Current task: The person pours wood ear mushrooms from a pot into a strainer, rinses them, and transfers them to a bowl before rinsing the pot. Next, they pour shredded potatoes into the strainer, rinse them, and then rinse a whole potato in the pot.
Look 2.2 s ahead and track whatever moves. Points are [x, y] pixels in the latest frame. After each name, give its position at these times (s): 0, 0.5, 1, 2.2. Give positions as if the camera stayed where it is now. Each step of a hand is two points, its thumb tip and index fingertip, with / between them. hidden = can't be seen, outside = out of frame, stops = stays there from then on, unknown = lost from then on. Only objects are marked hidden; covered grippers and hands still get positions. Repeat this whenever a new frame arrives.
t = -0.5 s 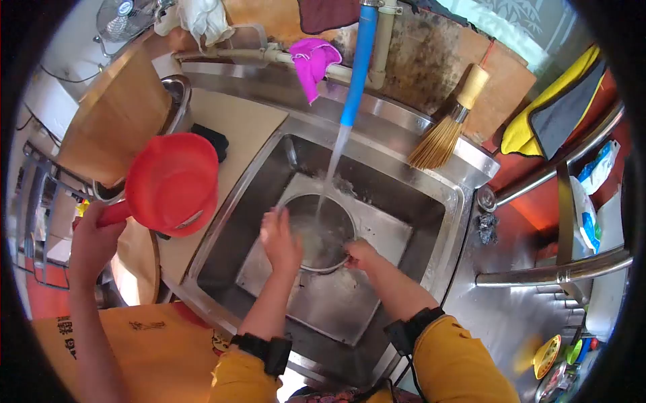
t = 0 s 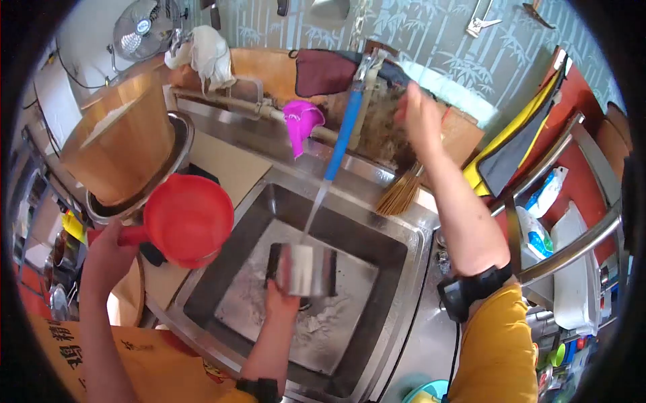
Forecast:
stainless steel pot: [302, 270] [320, 321] [430, 364] [492, 361]
left hand: [272, 269]/[284, 257] [267, 327]/[277, 319] [414, 354]/[411, 341] outside/[413, 399]
right hand: [411, 86]/[402, 105] [379, 286]/[388, 274] [461, 400]/[467, 400] [502, 390]/[507, 384]

